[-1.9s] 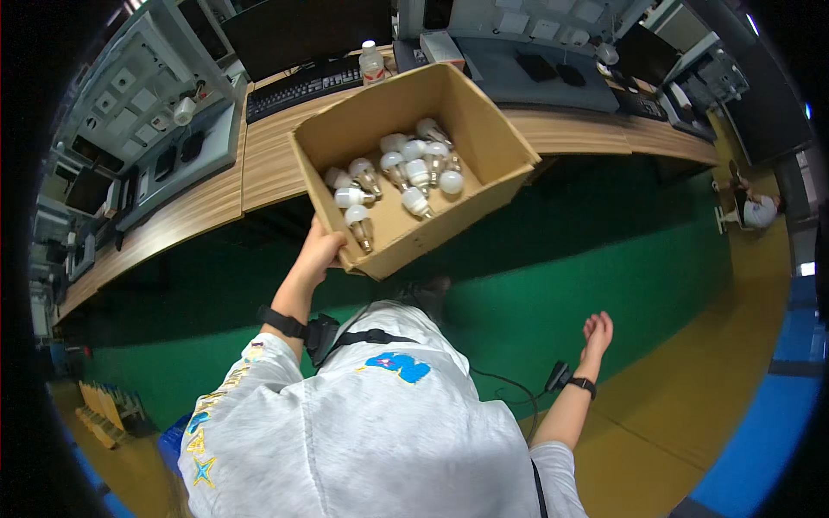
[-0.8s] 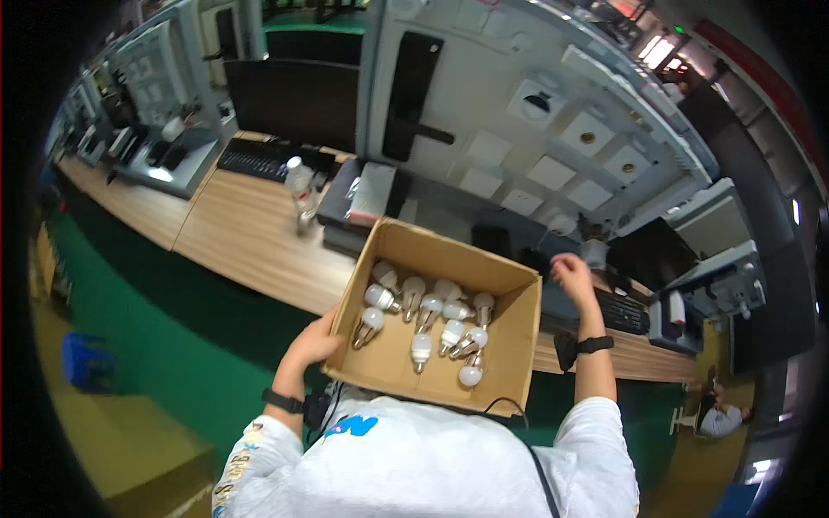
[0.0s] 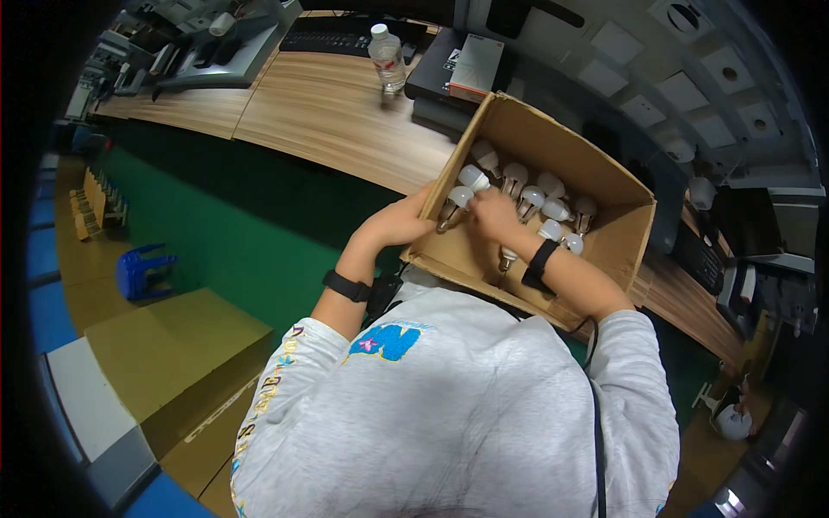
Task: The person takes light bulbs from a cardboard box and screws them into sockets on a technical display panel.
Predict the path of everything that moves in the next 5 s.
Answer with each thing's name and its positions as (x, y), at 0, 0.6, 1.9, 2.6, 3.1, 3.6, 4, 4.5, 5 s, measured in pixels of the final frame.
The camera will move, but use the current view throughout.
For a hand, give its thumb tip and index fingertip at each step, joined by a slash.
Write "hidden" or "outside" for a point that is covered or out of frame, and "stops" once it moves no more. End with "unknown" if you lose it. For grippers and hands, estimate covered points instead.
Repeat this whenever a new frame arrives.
round bulb with silver neck: (513, 180) (576, 158) (767, 141) (764, 144) (760, 142) (763, 137) (758, 142) stops
right hand: (477, 215)/(475, 204) (579, 182)/(589, 145) (772, 139)/(770, 152) (755, 135)/(768, 159) (771, 135)/(769, 152) (753, 129)/(772, 150) (766, 135)/(756, 138) (761, 134)/(760, 141) (768, 135)/(756, 139)

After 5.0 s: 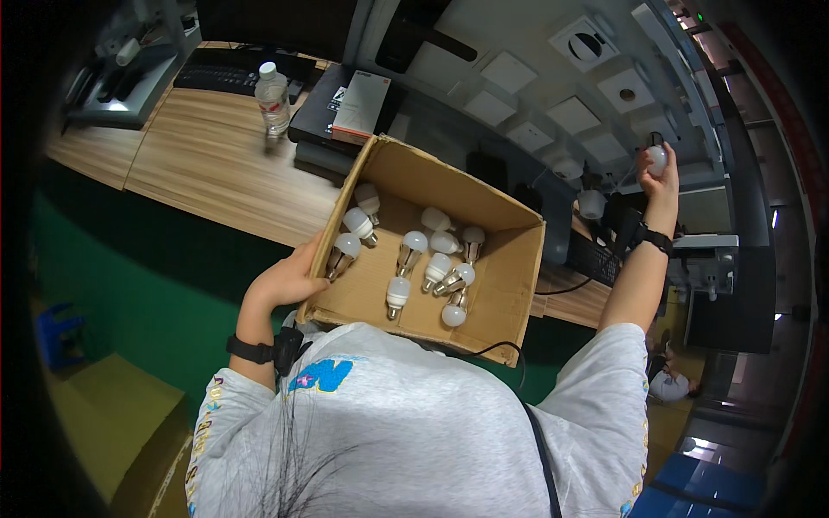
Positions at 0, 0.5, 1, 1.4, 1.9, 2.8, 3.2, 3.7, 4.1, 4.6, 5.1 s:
round bulb with silver neck: (655, 155) (653, 157) (646, 151) (649, 138) (650, 138) (649, 149) (648, 146) (652, 148) (659, 155) stops
left hand: (323, 286)/(324, 227) (318, 282)/(330, 232) (301, 277)/(311, 244) (295, 277)/(305, 245) (291, 279)/(300, 247) (299, 280)/(308, 249) (298, 281)/(309, 248) (301, 283)/(308, 248) (316, 289)/(321, 240) (325, 278)/(327, 223) (329, 281)/(329, 228)
right hand: (664, 142)/(650, 147) (661, 144)/(649, 149) (646, 132)/(642, 139) (636, 146)/(645, 149) (639, 152)/(656, 141) (666, 152)/(644, 143) (659, 144)/(646, 152) (649, 141)/(656, 158) (645, 153)/(671, 156) (563, 145)/(588, 136) (371, 241)/(355, 219)

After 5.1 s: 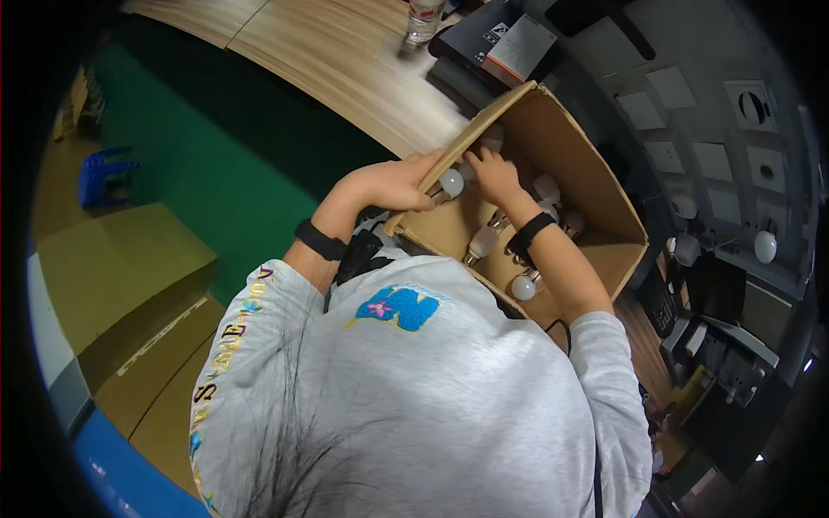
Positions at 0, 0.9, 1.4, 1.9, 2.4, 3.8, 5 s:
cardboard box: (521, 207) (545, 220) stops
white LED bulb: (469, 168) (769, 195) (750, 178) (755, 181) (756, 185) (759, 190) (756, 179)
right hand: (477, 182)/(471, 153) (754, 187)/(775, 192) (763, 169)/(754, 184) (772, 184)/(754, 174) (769, 194)/(746, 179) (766, 201)/(745, 176) (769, 188)/(747, 183)

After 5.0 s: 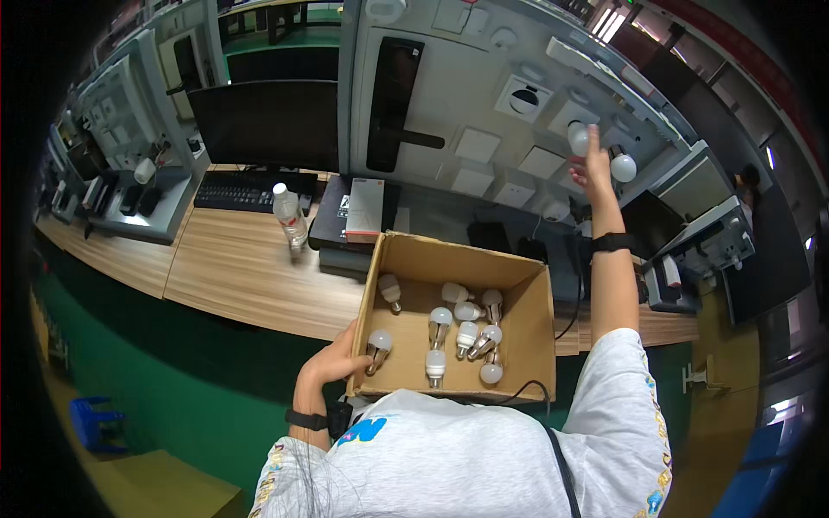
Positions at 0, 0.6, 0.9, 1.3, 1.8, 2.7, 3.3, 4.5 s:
left hand: (370, 362)/(365, 316) (369, 363)/(364, 313) (370, 362)/(369, 316) (366, 362)/(364, 323) (366, 361)/(363, 323) (328, 409)/(325, 420) (325, 412)/(320, 421) (324, 382)/(324, 386)
right hand: (591, 130)/(580, 146) (581, 134)/(593, 146) (589, 134)/(589, 148) (580, 133)/(584, 148) (575, 135)/(596, 143) (550, 435)/(546, 443) (525, 422)/(520, 426) (557, 358)/(557, 354)

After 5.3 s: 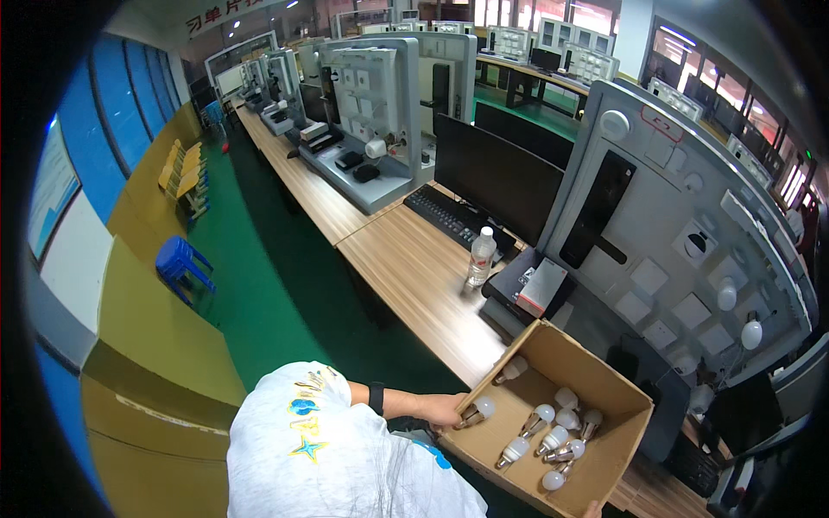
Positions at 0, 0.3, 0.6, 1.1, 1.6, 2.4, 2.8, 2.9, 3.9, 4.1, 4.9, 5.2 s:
cardboard box: (547, 421) (523, 438) (455, 406) (360, 287) (313, 213) (301, 180) (303, 174) (301, 173) stops
round bulb with silver neck: (538, 420) (538, 420) (538, 420) (538, 420) (538, 420) (538, 420) (538, 420) (538, 420) (371, 84) (376, 86) (392, 88) (389, 91)
left hand: (457, 425)/(477, 401) (434, 452)/(444, 429) (365, 434)/(368, 416) (293, 297)/(290, 287) (272, 230)/(261, 218) (279, 174)/(288, 170) (279, 173)/(296, 166) stops
right hand: (591, 509)/(597, 504) (579, 508)/(591, 503) (549, 463)/(561, 458) (445, 331)/(458, 327) (360, 243)/(371, 244) (305, 209)/(314, 214) (320, 147)/(328, 148) (321, 164)/(328, 165) (365, 85)/(379, 81) (373, 93)/(380, 77) (386, 80)/(399, 92) (383, 78)/(398, 90)

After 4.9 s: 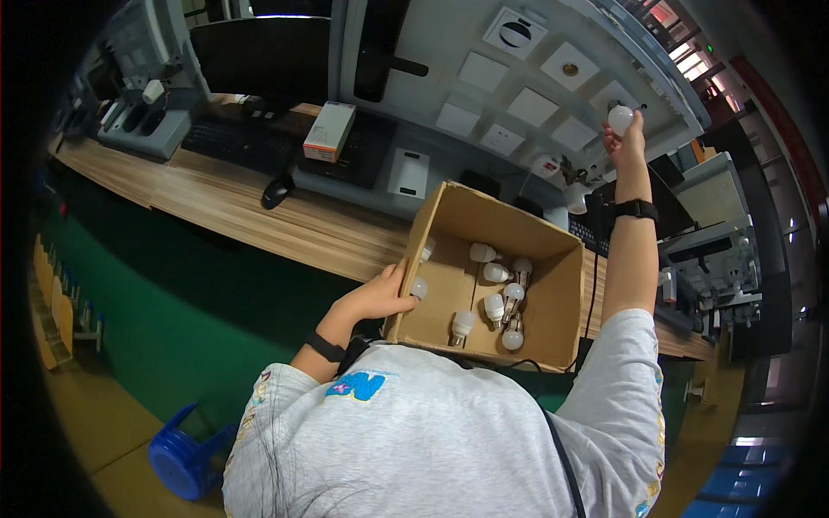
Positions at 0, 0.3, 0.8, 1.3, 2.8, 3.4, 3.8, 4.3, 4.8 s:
right hand: (628, 110)/(621, 122) (631, 109)/(621, 120) (636, 114)/(620, 118) (631, 114)/(610, 125) (637, 120)/(611, 132) (624, 115)/(630, 133) (611, 115)/(637, 125) (609, 123)/(637, 136) (439, 260)/(432, 242)

